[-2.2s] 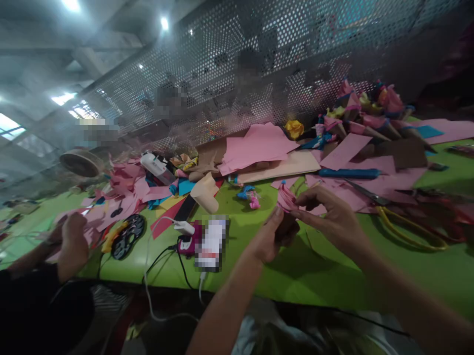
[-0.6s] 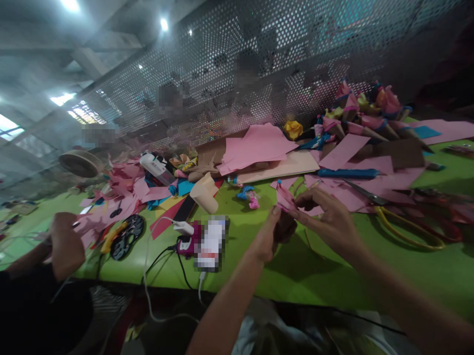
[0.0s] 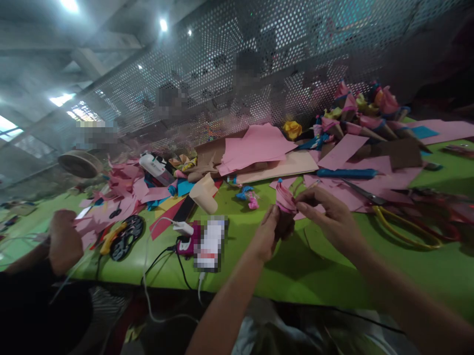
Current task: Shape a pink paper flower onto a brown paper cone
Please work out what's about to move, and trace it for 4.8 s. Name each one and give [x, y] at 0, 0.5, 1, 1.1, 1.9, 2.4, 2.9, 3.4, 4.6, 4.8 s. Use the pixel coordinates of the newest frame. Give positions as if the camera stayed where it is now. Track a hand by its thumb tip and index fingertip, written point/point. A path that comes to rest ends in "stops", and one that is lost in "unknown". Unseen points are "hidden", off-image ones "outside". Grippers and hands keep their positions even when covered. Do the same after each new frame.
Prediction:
left hand: [280, 203]/[288, 212] [275, 199]/[287, 216] [274, 198]/[291, 215] [274, 198]/[290, 215] [278, 202]/[291, 219] [279, 203]/[291, 222] [280, 204]/[286, 218] [281, 206]/[286, 213] [275, 199]/[290, 220] [271, 198]/[289, 218]
right hand: [295, 203]/[298, 207] [290, 208]/[296, 208] [292, 206]/[295, 210] [291, 207]/[294, 209] [294, 206]/[296, 207] [291, 207]/[301, 208] [289, 210]/[289, 210] [290, 209]/[292, 215] [294, 208]/[302, 208] [295, 206]/[303, 207]

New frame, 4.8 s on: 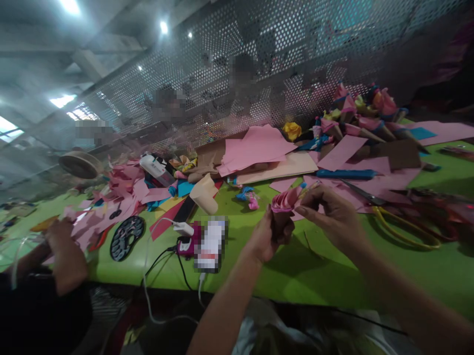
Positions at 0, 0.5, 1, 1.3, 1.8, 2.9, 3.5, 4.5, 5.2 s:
left hand: [272, 198]/[289, 218] [274, 200]/[289, 220] [275, 200]/[291, 223] [275, 203]/[289, 225] [274, 207]/[289, 227] [273, 205]/[287, 231] [272, 203]/[286, 228] [278, 205]/[284, 229] [277, 206]/[287, 228]
right hand: [295, 206]/[303, 207] [297, 202]/[304, 206] [289, 208]/[298, 210] [294, 207]/[300, 211] [289, 210]/[296, 212] [289, 210]/[303, 217] [292, 208]/[298, 216] [290, 212]/[292, 210] [293, 213]/[295, 211]

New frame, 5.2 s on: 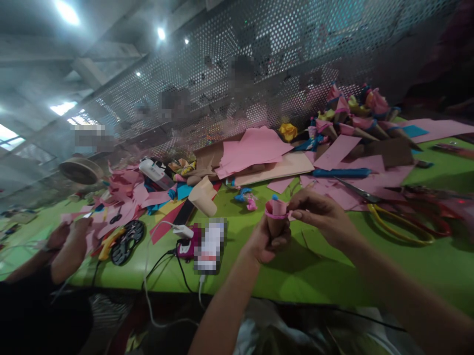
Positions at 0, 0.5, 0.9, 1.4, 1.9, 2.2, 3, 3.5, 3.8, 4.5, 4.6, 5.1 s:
pink paper flower on brown cone: [276, 215] [276, 218] [271, 205] [269, 204] [277, 200] [284, 195] [281, 200] [282, 199] [283, 200] stops
left hand: [275, 206]/[285, 228] [276, 208]/[284, 234] [262, 199]/[284, 216] [285, 209]/[270, 201] [286, 217]/[272, 207] [279, 211]/[278, 204] [276, 208]/[275, 208] [276, 208]/[276, 209] [274, 208]/[277, 210] stops
right hand: [289, 213]/[291, 211] [289, 210]/[292, 211] [300, 193]/[300, 204] [282, 209]/[280, 201] [272, 217]/[271, 205] [278, 213]/[277, 203] [278, 215]/[277, 208] [278, 216]/[279, 210] [278, 218]/[280, 211] [277, 221]/[278, 210] stops

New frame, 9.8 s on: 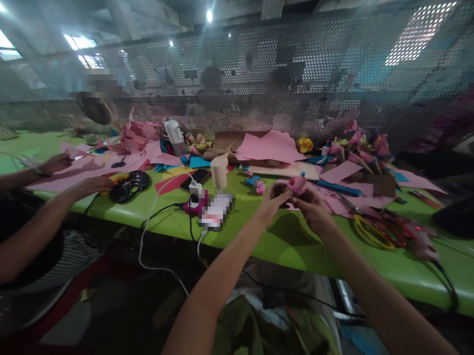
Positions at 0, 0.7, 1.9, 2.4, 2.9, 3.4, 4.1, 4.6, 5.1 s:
pink paper flower on brown cone: [295, 188] [295, 187] [295, 187] [299, 175] [298, 170] [298, 177] stops
left hand: [295, 190]/[288, 189] [293, 186]/[288, 192] [294, 187]/[288, 190] [295, 172]/[291, 179] [293, 168]/[289, 176] [293, 170]/[290, 178] [292, 171]/[288, 181] [290, 172]/[289, 180] [294, 172]/[289, 180]
right hand: [288, 199]/[291, 190] [285, 199]/[290, 194] [286, 200]/[290, 193] [289, 188]/[291, 181] [289, 179]/[289, 176] [289, 186]/[289, 186] [290, 188]/[289, 188] stops

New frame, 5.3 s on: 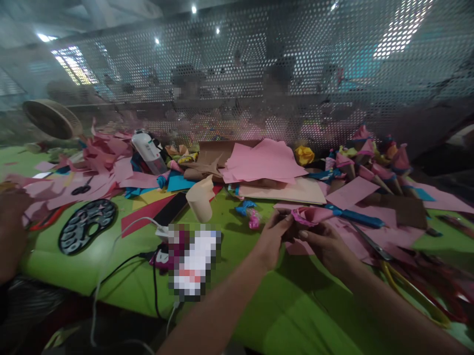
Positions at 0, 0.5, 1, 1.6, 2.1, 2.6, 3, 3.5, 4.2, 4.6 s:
left hand: [297, 214]/[293, 217] [299, 216]/[291, 218] [296, 216]/[290, 218] [296, 217]/[288, 220] [295, 216]/[289, 220] [296, 216]/[289, 220] [295, 215]/[287, 220] [307, 219]/[298, 216] [308, 221]/[296, 218] [297, 214]/[291, 217]

